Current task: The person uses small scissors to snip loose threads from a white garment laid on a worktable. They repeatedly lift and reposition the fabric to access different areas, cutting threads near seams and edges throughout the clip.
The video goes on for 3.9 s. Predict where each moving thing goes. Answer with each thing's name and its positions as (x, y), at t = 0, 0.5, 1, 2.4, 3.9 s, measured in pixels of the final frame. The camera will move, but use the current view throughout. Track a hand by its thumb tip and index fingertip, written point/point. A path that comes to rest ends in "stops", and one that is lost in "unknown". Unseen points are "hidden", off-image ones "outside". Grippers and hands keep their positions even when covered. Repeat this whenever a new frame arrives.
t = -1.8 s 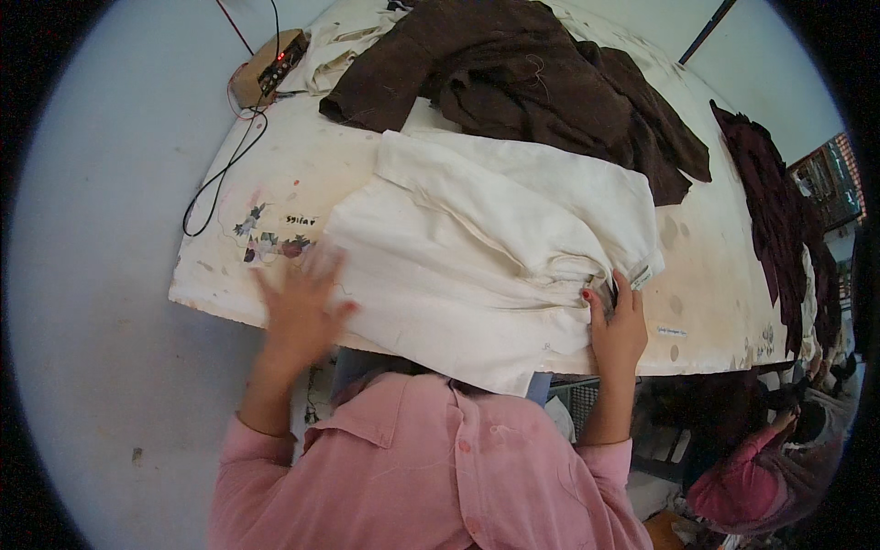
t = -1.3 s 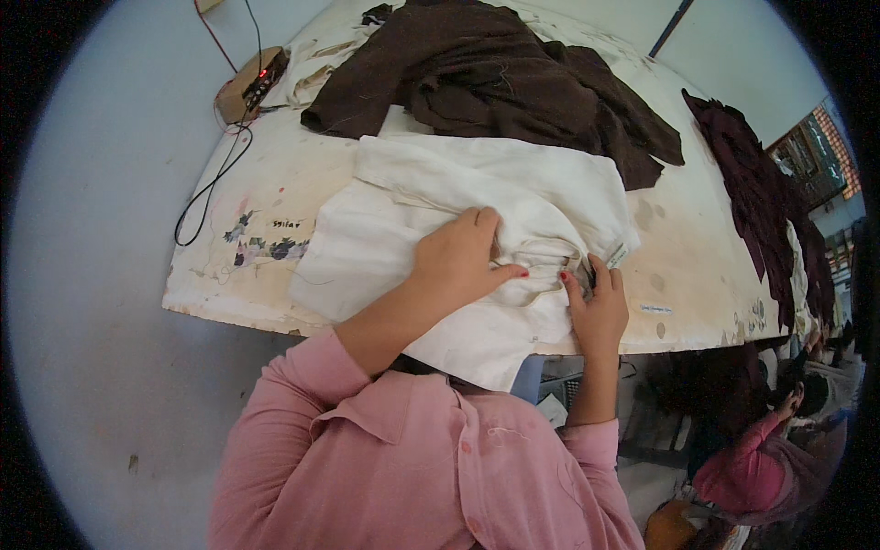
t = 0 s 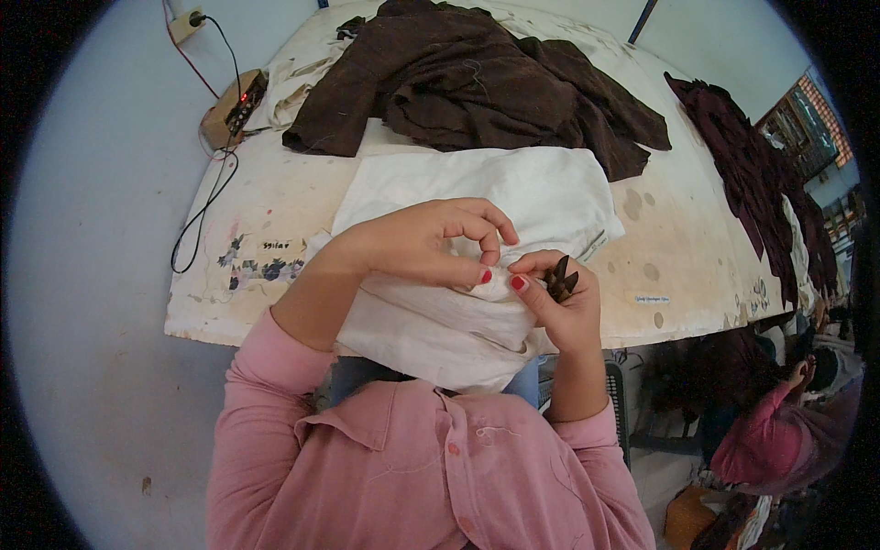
small black thread scissors: (560, 283) (532, 281) (529, 272) (535, 327) (625, 261)
left hand: (488, 275)/(489, 267) (501, 233)/(503, 218) (503, 243)/(510, 222) (493, 248)/(492, 244) (382, 174)/(365, 160)
right hand: (513, 280)/(512, 270) (528, 297)/(536, 254) (526, 283)/(532, 248) (496, 337)/(502, 298) (600, 249)/(618, 249)

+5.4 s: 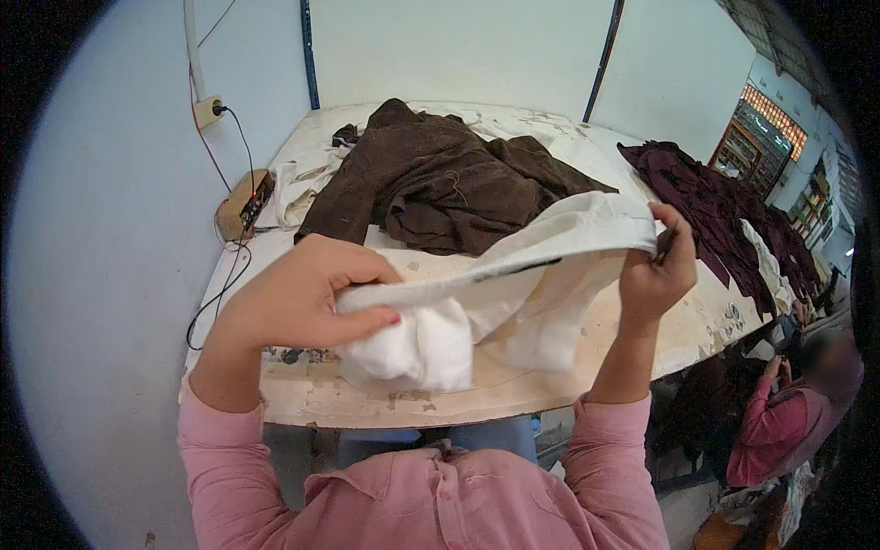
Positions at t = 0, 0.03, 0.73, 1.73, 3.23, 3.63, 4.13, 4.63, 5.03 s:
white shirt: (495, 289) (497, 287) (449, 312) (423, 287) (413, 300) (428, 305) (432, 308) (422, 294) (422, 300)
small black thread scissors: (663, 245) (668, 240) (620, 229) (548, 344) (550, 255) (527, 341) (542, 336) (507, 353) (517, 336)
left hand: (381, 329)/(386, 301) (376, 307)/(379, 284) (332, 238)/(332, 204) (464, 364)/(465, 335) (283, 309)/(286, 291) (456, 333)/(459, 288) (334, 247)/(345, 236) (448, 329)/(439, 310) (437, 320)/(440, 319)
right hand: (641, 228)/(654, 203) (637, 227)/(648, 201) (594, 244)/(600, 229) (534, 344)/(537, 328) (526, 257)/(539, 240) (493, 341)/(485, 327) (503, 339)/(498, 326) (468, 350)/(498, 331) (498, 329)/(488, 324)

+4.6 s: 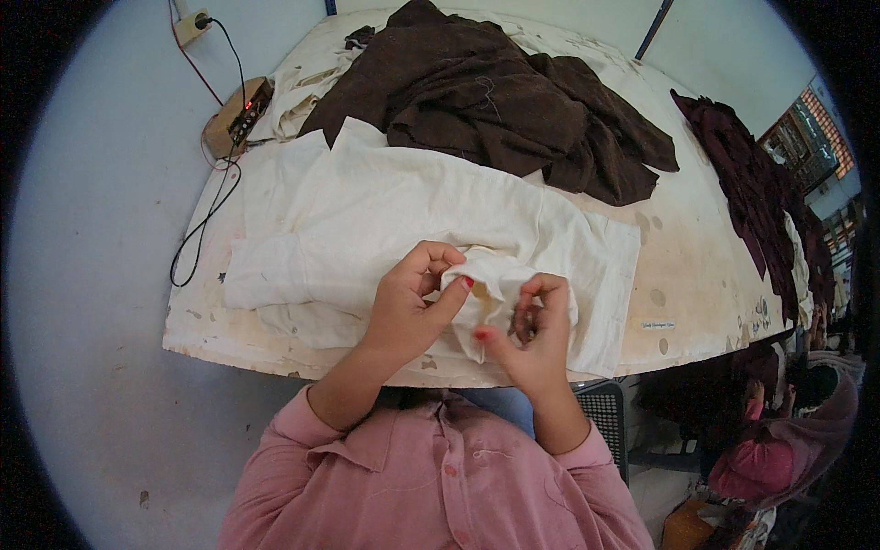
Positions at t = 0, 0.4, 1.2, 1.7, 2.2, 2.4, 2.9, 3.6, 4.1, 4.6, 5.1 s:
white shirt: (433, 234) (432, 240) (425, 255) (401, 324) (428, 315) (423, 311) (419, 319) (408, 306) (443, 310) (475, 337) (492, 348)
small black thread scissors: (529, 322) (544, 300) (645, 324) (674, 383) (579, 315) (582, 315) (587, 295) (553, 313) (591, 290) (506, 312) (546, 351)
left hand: (461, 281)/(453, 256) (448, 269)/(453, 268) (302, 299)/(281, 264) (229, 364)/(232, 338) (301, 205)/(289, 192) (297, 186)/(299, 191) (305, 176)/(332, 180) (241, 165)/(241, 157) (329, 279)/(327, 251) (373, 305)/(385, 263) (384, 306)/(392, 296)
right hand: (483, 312)/(523, 291) (524, 289)/(511, 279) (621, 310)/(634, 288) (645, 384)/(647, 367) (558, 313)/(572, 297) (560, 311)/(573, 296) (560, 295)/(568, 278) (515, 326)/(528, 295) (560, 289)/(575, 264) (463, 308)/(470, 284) (514, 349)/(518, 335)

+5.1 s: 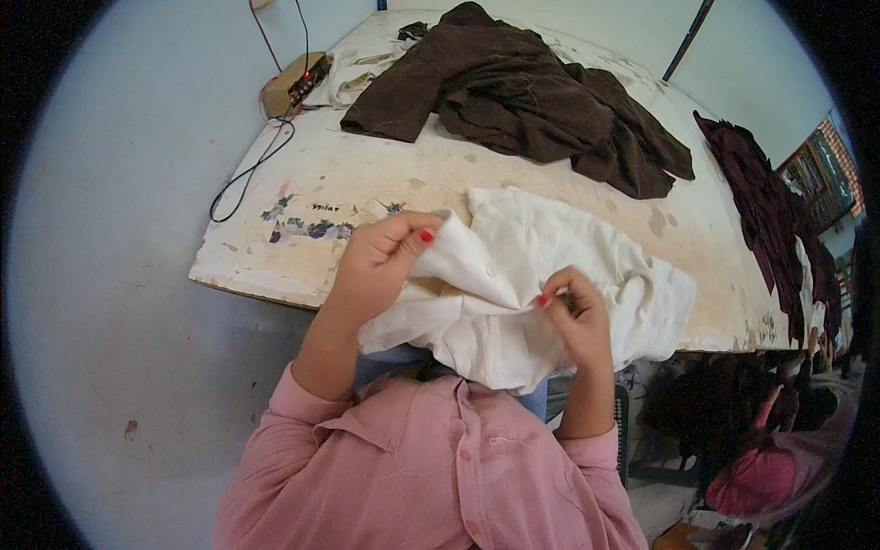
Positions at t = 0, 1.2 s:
white shirt: (523, 289) (564, 286)
small black thread scissors: (569, 302) (712, 231)
left hand: (431, 234)/(438, 230) (509, 227)/(521, 185)
right hand: (540, 299)/(544, 287) (673, 201)/(681, 187)

